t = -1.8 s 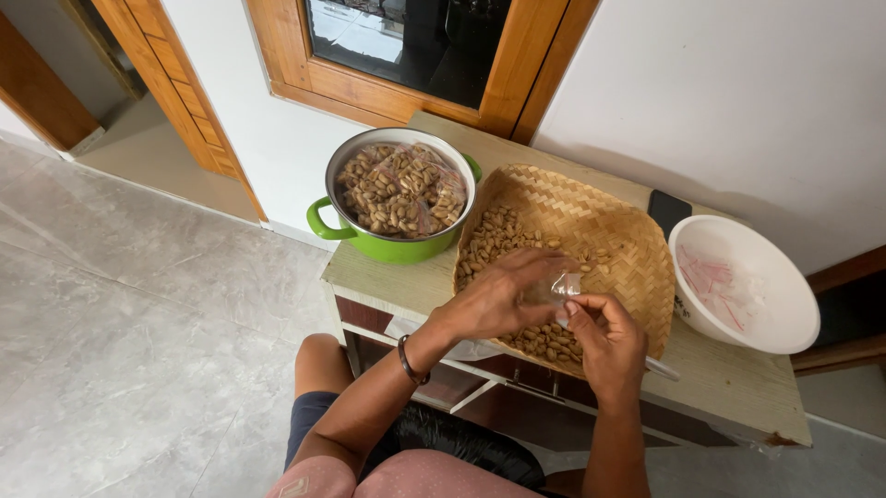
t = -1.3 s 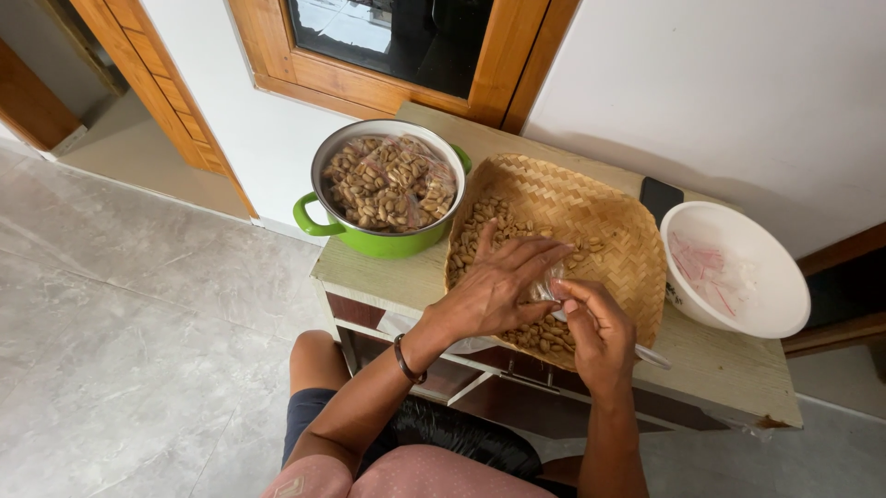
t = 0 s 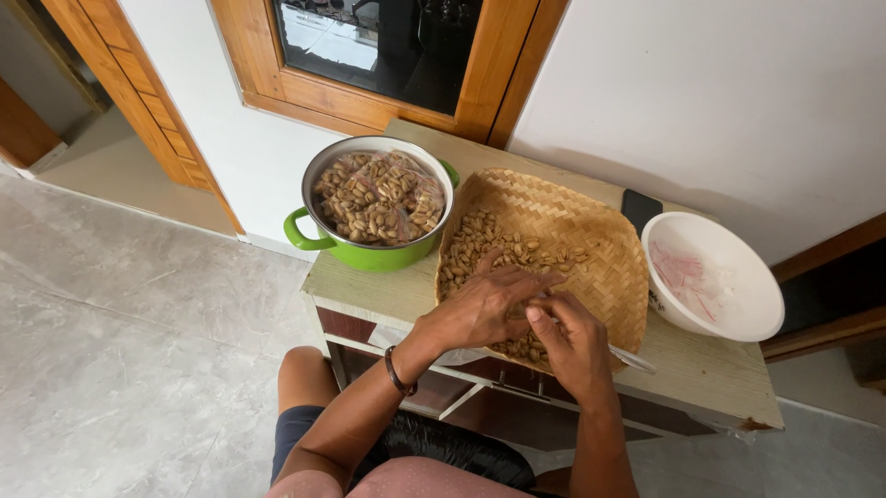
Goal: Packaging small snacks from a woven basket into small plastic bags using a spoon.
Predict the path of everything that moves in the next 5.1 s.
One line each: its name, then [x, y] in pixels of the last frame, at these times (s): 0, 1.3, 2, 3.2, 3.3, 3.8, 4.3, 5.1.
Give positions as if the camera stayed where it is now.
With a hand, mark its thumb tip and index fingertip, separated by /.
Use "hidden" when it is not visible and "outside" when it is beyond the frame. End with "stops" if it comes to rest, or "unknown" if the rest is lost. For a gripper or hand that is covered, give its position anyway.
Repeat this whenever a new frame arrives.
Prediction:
small clear plastic bag: [533, 299] [531, 288] [528, 286] [536, 301] [536, 300] [531, 304] [525, 296] [494, 268]
left hand: [527, 324]/[560, 276] [541, 313]/[549, 269] [537, 304]/[546, 263] [532, 327]/[553, 280] [532, 326]/[556, 279] [525, 329]/[548, 285] [530, 321]/[542, 277] [514, 289]/[497, 243]
right hand: [535, 306]/[527, 301] [551, 303]/[557, 272] [542, 305]/[541, 291] [550, 309]/[542, 319] [548, 309]/[541, 320] [541, 311]/[533, 324] [568, 298]/[618, 261] [646, 346]/[675, 326]

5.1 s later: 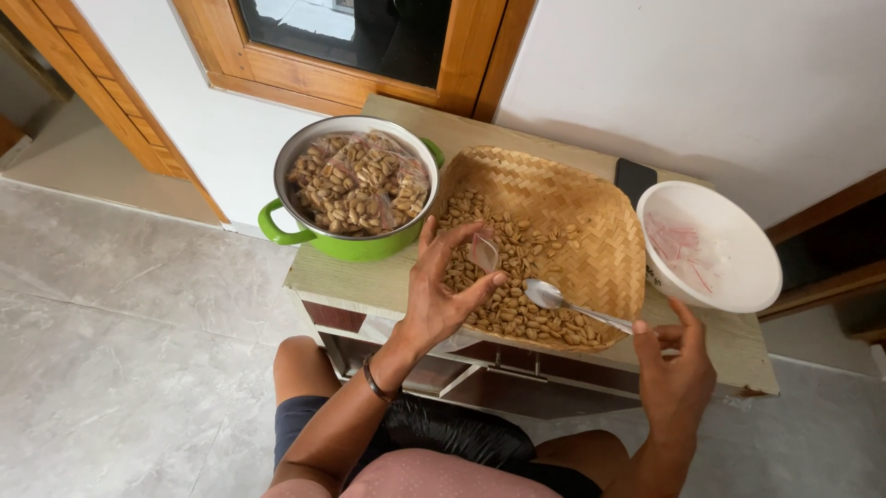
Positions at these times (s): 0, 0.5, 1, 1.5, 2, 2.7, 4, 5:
small clear plastic bag: [480, 255] [479, 254] [483, 252] [484, 253] [484, 254] [489, 253] [492, 255] [498, 269]
metal spoon: [581, 310] [581, 304] [556, 283] [578, 277] [551, 312] [533, 313] [584, 301] [599, 290]
left hand: [503, 275]/[482, 228] [501, 272]/[486, 229] [506, 270]/[487, 216] [508, 271]/[487, 220] [505, 273]/[490, 227] [511, 274]/[492, 220] [513, 273]/[499, 220] [515, 292]/[521, 236]
right hand: [641, 324]/[670, 301] [636, 306]/[636, 304] [566, 281]/[566, 273] [617, 285]/[603, 280] [584, 320]/[568, 319] [560, 316]/[546, 313] [644, 317]/[626, 307] [669, 313]/[651, 306]

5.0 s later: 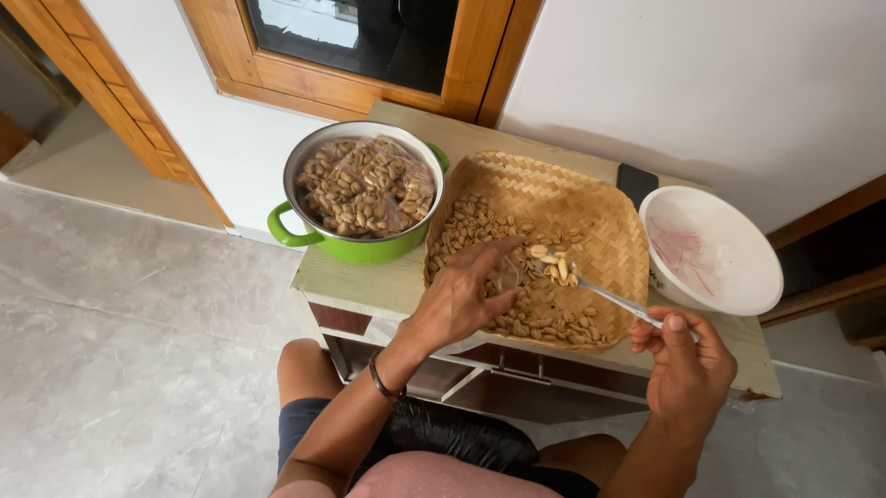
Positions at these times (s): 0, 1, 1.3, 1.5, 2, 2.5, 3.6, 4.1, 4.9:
small clear plastic bag: [504, 273] [514, 280] [511, 282] [510, 281] [510, 281] [508, 281] [517, 278] [545, 268] [509, 283]
metal spoon: [604, 293] [598, 269] [579, 312] [571, 319] [573, 326] [624, 343] stops
right hand: [672, 316]/[655, 310] [670, 264]/[649, 269] [630, 313]/[619, 316] [611, 326]/[607, 338] [612, 334]/[609, 341] [650, 322]/[670, 307] [527, 285]/[533, 289] [559, 271]/[560, 283] [528, 277]/[532, 295]

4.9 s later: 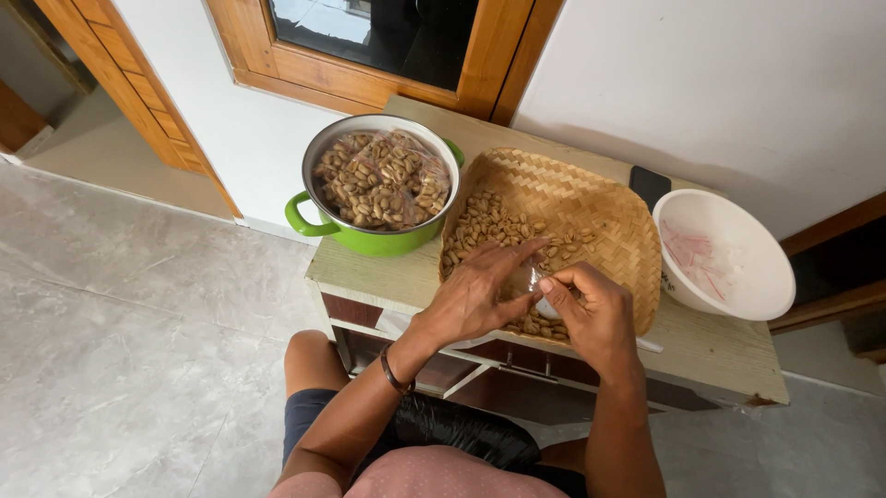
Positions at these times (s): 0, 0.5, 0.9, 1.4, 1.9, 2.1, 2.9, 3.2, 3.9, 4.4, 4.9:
small clear plastic bag: [525, 279] [521, 283] [524, 282] [526, 281] [514, 264] [503, 246] [498, 249] [500, 249] [506, 250] [501, 246] [512, 260]
metal spoon: [642, 343] [642, 343] [642, 343] [642, 343] [642, 343] [642, 343] [572, 291] [559, 255] [555, 272] [592, 248] [600, 237]
left hand: [539, 300]/[546, 242] [530, 302]/[544, 242] [531, 306]/[546, 250] [530, 301]/[547, 252] [526, 279]/[528, 225] [517, 267]/[505, 210] [520, 263]/[504, 206] [522, 263]/[505, 206] [527, 264]/[512, 208] [526, 262]/[510, 205] [526, 280]/[522, 215]
right hand: [544, 273]/[547, 292] [540, 279]/[532, 280] [535, 284]/[539, 297] [535, 286]/[538, 293] [648, 311]/[656, 294] [703, 342]/[721, 325] [595, 290]/[588, 281] [590, 258]/[576, 252] [581, 274]/[571, 264] [644, 257]/[632, 247] [650, 212]/[636, 212]

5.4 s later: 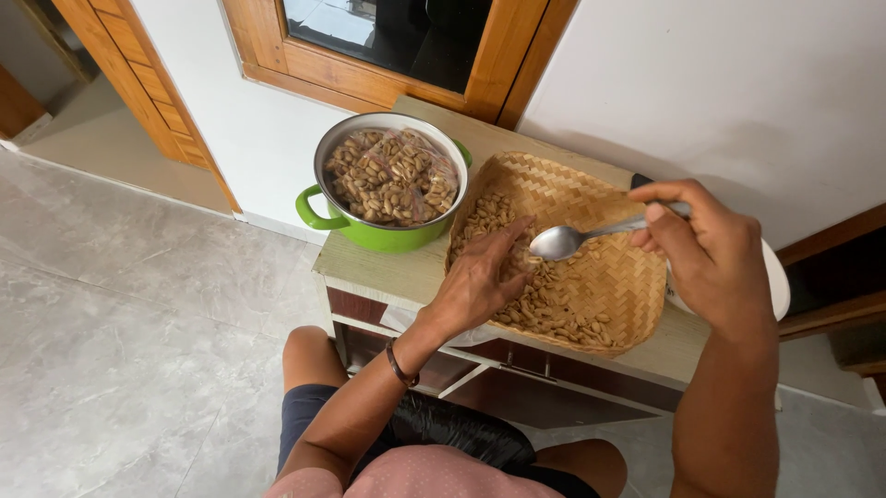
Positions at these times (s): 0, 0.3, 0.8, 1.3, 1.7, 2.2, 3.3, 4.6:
small clear plastic bag: [519, 259] [516, 255] [503, 252] [511, 252] [516, 260] [533, 262] [532, 268] [538, 277]
metal spoon: [606, 230] [597, 258] [570, 257] [597, 259] [545, 259] stops
left hand: [528, 279]/[530, 220] [531, 273]/[529, 217] [521, 261]/[515, 208] [522, 267]/[526, 214] [523, 273]/[532, 227] [529, 266]/[519, 207] [538, 281]/[544, 249] [544, 300]/[543, 271]
right hand: [653, 208]/[633, 198] [641, 251]/[627, 242] [614, 256]/[601, 250] [644, 275]/[632, 268] [592, 281]/[596, 265] [557, 262]/[560, 269] [574, 262]/[562, 254] [556, 273]/[552, 272]

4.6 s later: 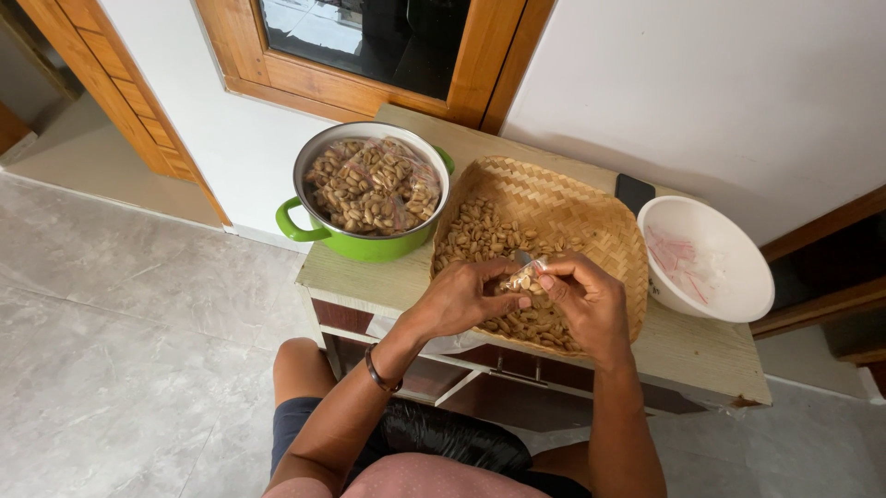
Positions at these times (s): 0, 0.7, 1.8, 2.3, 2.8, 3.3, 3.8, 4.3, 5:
small clear plastic bag: [522, 279] [530, 280] [524, 285] [522, 299] [513, 298] [513, 301] [517, 304] [519, 299] [530, 291]
left hand: [529, 303]/[527, 273] [522, 292]/[526, 283] [527, 296]/[533, 278] [524, 283]/[531, 278] [520, 274]/[523, 270] [521, 278]/[526, 273] [527, 289]/[537, 274] [530, 302]/[537, 273] [520, 286]/[533, 276]
right hand: [540, 275]/[536, 273] [552, 274]/[548, 270] [537, 285]/[531, 282] [532, 292]/[534, 274] [520, 296]/[525, 289] [521, 300]/[526, 289] [524, 295]/[531, 292] [524, 290]/[528, 289] [527, 303]/[535, 278]

